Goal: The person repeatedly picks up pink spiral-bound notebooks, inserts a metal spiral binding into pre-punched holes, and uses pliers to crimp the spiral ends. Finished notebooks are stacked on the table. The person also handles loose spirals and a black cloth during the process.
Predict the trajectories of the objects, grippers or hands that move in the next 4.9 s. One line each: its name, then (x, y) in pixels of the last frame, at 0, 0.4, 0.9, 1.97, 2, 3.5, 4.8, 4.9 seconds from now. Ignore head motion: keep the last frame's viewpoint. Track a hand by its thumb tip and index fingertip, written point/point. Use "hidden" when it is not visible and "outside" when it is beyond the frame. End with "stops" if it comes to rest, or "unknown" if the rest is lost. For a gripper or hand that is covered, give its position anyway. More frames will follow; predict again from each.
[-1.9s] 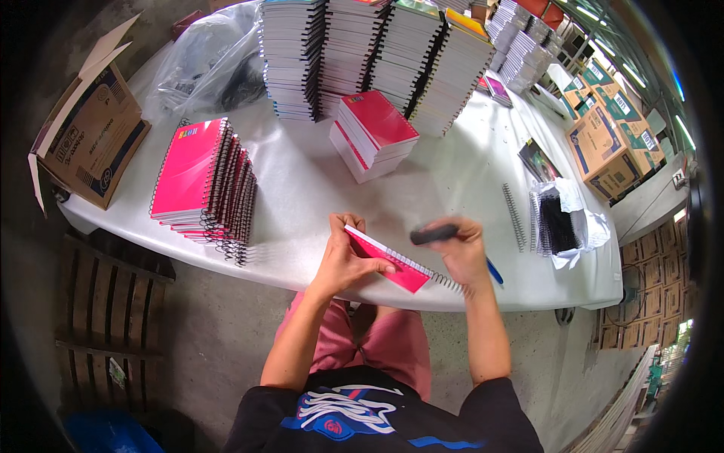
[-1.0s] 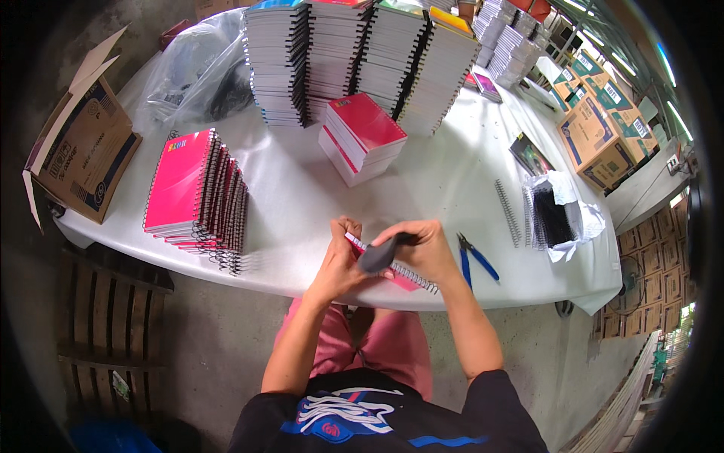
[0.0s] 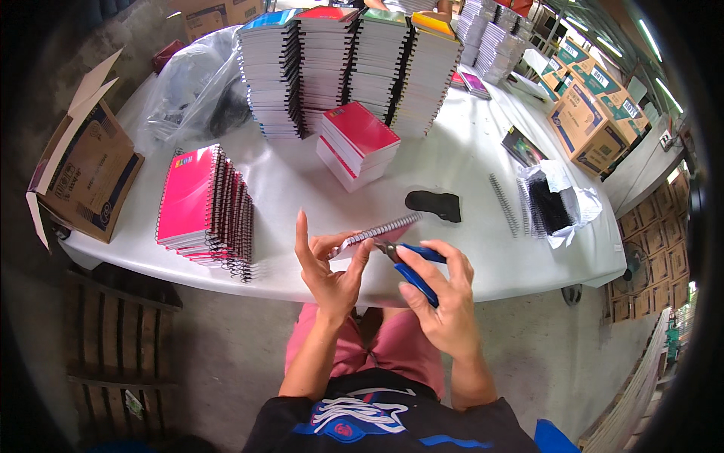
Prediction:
blue-handled pliers: (409, 263) (390, 270) (414, 262) (480, 255) stops
pink notebook: (377, 238) (370, 231) (351, 222) (181, 191) stops
pink notebook: (361, 128) (361, 128) (361, 128) (361, 128) (361, 128) (374, 239) (370, 244) (370, 244)
metal spiral coil: (381, 230) (374, 227) (350, 211) (169, 187) (173, 186) hidden hidden hidden
metal spiral coil: hidden hidden hidden hidden hidden (506, 193) (419, 246) (419, 245)
left hand: (365, 243)/(299, 213) (356, 247)/(301, 224) (331, 231)/(280, 214) (165, 226)/(153, 210) (169, 226)/(160, 209) (413, 247)/(393, 234) (403, 253)/(382, 239) (402, 253)/(382, 238)
right hand: (403, 287)/(403, 252) (387, 289)/(385, 256) (410, 276)/(408, 246) (199, 154)/(212, 137) (206, 157)/(220, 142) (492, 202)/(493, 188) (417, 244)/(411, 242) (417, 242)/(412, 243)

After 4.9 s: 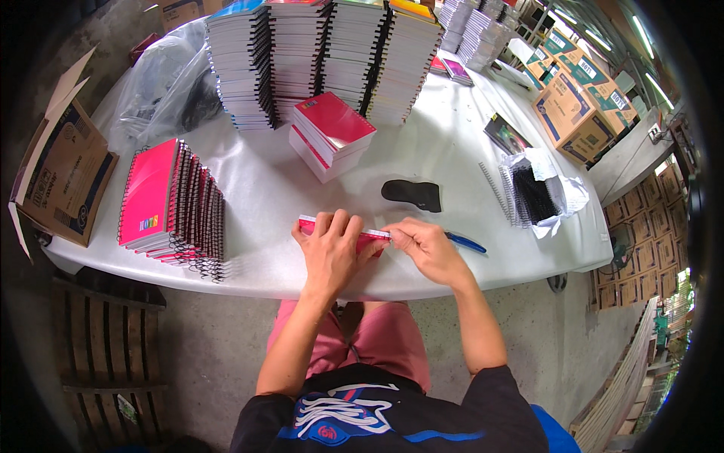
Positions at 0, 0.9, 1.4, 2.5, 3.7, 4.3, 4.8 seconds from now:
black cloth pad: (412, 194) (389, 221) (396, 212) (415, 196) stops
blue-handled pliers: (464, 241) (464, 241) (464, 241) (464, 241) (367, 261) (466, 247) (466, 247)
pink notebook: (345, 237) (342, 241) (352, 243) (364, 249) (339, 215) (284, 233) (162, 155)
metal spiral coil: (396, 238) (411, 258) (393, 250) (375, 240) (345, 205) (273, 197) (173, 193)
left hand: (379, 245)/(357, 231) (376, 254)/(340, 237) (370, 252)/(331, 225) (345, 236)/(321, 222) (324, 230)/(244, 213) (238, 268)/(185, 230) (119, 243)/(114, 218)
right hand: (394, 235)/(389, 235) (400, 231)/(387, 226) (391, 222)/(379, 210) (440, 222)/(455, 190) (368, 272)/(358, 248) (353, 199)/(358, 153) (132, 111)/(115, 105)

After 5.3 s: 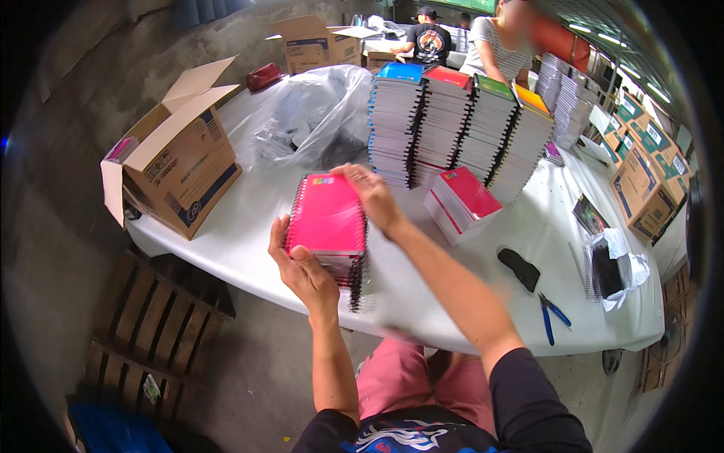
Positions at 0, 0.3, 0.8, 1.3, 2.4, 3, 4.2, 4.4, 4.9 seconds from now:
black cloth pad: (519, 268) (519, 268) (519, 268) (519, 268) (519, 268) (519, 268) (503, 257) (536, 281) (499, 318)
pink notebook: (469, 193) (469, 193) (490, 187) (481, 297) (475, 291) (474, 289) (473, 300) stops
metal spiral coil: (577, 266) (577, 266) (577, 266) (577, 266) (531, 300) (522, 297) (529, 324) (528, 318) (525, 335)
left hand: (294, 246)/(279, 219) (275, 265)/(266, 226) (474, 328)/(446, 298) (477, 302)/(474, 286) (497, 300)/(484, 287) (493, 298)/(479, 284) (484, 310)/(469, 288) (485, 312)/(467, 291) (489, 315)/(468, 293)
right hand: (346, 166)/(333, 174) (354, 166)/(351, 157) (493, 192)/(506, 182) (552, 259)/(565, 241) (513, 307)/(510, 293) (500, 299)/(505, 294) (509, 274)/(512, 261) (527, 295)/(525, 276) (505, 307)/(499, 295)

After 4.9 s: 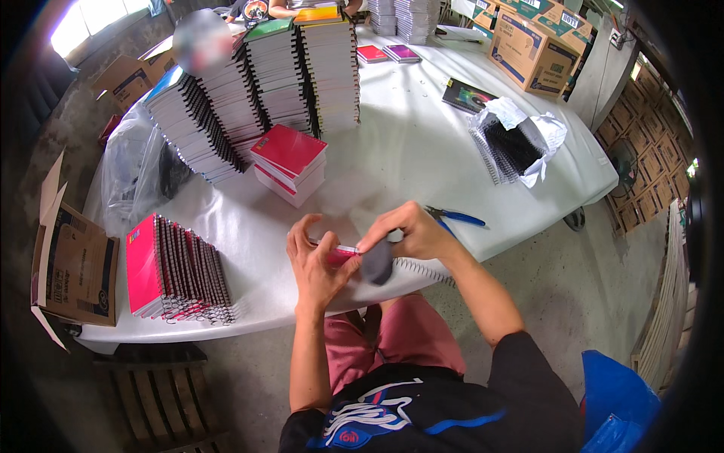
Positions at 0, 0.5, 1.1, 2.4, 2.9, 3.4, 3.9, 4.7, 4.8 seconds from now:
black cloth pad: (378, 260) (365, 238) (357, 242) (393, 196) stops
blue-handled pliers: (451, 220) (451, 220) (451, 220) (408, 258) (364, 273) (444, 214) (451, 217) stops
pink notebook: (337, 256) (341, 257) (337, 259) (342, 235) (332, 224) (325, 221) (169, 253) (140, 263) (140, 263)
pink notebook: (288, 151) (288, 151) (288, 151) (288, 151) (288, 151) (288, 151) (288, 151) (293, 144) (296, 138)
metal spiral coil: (414, 268) (397, 263) (384, 260) (338, 228) (337, 215) (318, 199) (135, 256) hidden hidden
left hand: (368, 260)/(332, 249) (368, 261)/(331, 249) (361, 263)/(318, 245) (335, 239)/(268, 223) (335, 245)/(266, 230) (286, 238)/(275, 228) (140, 324)/(112, 328) (126, 371)/(116, 364) (147, 363)/(132, 358)
right hand: (382, 244)/(363, 237) (377, 244)/(362, 239) (356, 249)/(347, 241) (400, 265)/(396, 231) (360, 283)/(349, 259) (430, 225)/(440, 199) (172, 208)/(169, 174) (302, 145)/(319, 129) (311, 140)/(330, 122)

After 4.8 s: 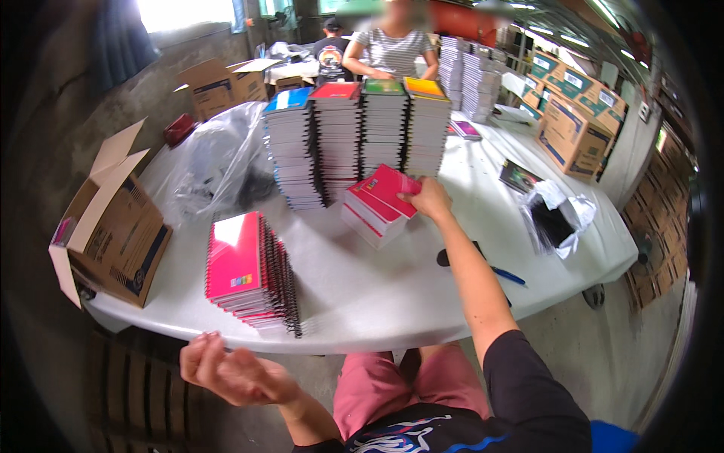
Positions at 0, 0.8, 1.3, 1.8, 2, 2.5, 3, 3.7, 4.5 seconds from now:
black cloth pad: (446, 258) (446, 258) (446, 258) (446, 258) (446, 258) (446, 258) (446, 258) (463, 244) (429, 279)
pink notebook: (387, 190) (399, 289) (403, 294) (404, 292) (406, 291) (409, 289) (408, 289) (410, 297) (410, 297)
metal spiral coil: hidden hidden (516, 210) (460, 282) (464, 280) (458, 291) (453, 285) (458, 304) (449, 305)
left hand: (235, 347)/(214, 338) (435, 290)/(414, 282) (441, 290)/(422, 283) (439, 295)/(422, 285) (440, 294)/(423, 283) (444, 294)/(423, 283) (437, 293)/(422, 282) (441, 301)/(412, 289) (433, 301)/(400, 283)
right hand: (398, 195)/(414, 183) (516, 234)/(526, 220) (520, 215)/(515, 198) (457, 284)/(451, 275) (457, 285)/(454, 273) (453, 284)/(447, 284) (447, 284)/(447, 282) (467, 258)/(462, 250) (442, 281)/(432, 272)

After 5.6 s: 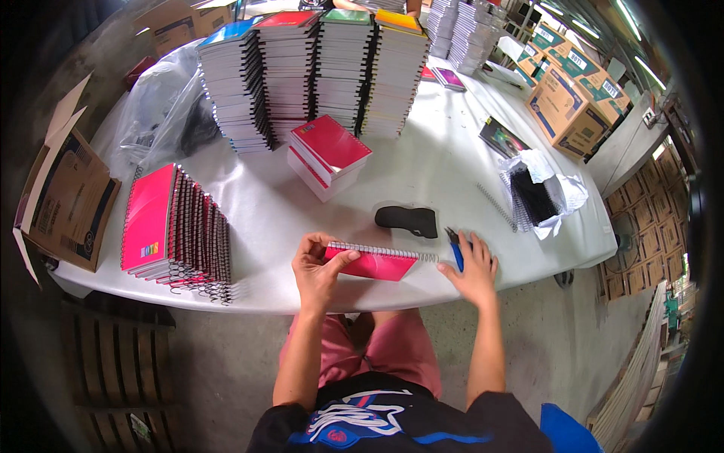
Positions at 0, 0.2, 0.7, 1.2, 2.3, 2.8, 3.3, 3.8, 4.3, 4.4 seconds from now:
blue-handled pliers: (457, 248) (469, 256) (381, 295) (452, 254) (479, 246) stops
pink notebook: (371, 263) (365, 245) (350, 240) (322, 227) (150, 219) (154, 202) stops
pink notebook: (330, 143) (330, 143) (330, 143) (330, 143) (330, 143) (330, 143) (338, 242) (340, 248) (325, 248) (327, 245)
metal spiral coil: (384, 250) (368, 238) (363, 225) (329, 203) (189, 205) (185, 208) hidden hidden hidden hidden
metal spiral coil: (496, 206) (496, 206) (496, 206) (496, 206) (496, 206) (496, 206) (496, 206) (488, 204) (480, 202) (482, 201)
left hand: (356, 251)/(328, 232) (360, 251)/(316, 218) (353, 250)/(292, 223) (302, 237)/(275, 220) (138, 258)/(128, 232) (117, 288)/(109, 259) (382, 258)/(371, 227) (350, 248)/(351, 228) (367, 257)/(335, 238) (368, 254)/(335, 238)
right hand: (448, 258)/(466, 228) (457, 266)/(468, 242) (375, 304)/(371, 271) (445, 261)/(454, 243) (149, 168)/(119, 143) (266, 121)/(285, 94) (362, 247)/(367, 217) (464, 197)/(457, 180) (486, 183)/(489, 176) (487, 186)/(491, 181)

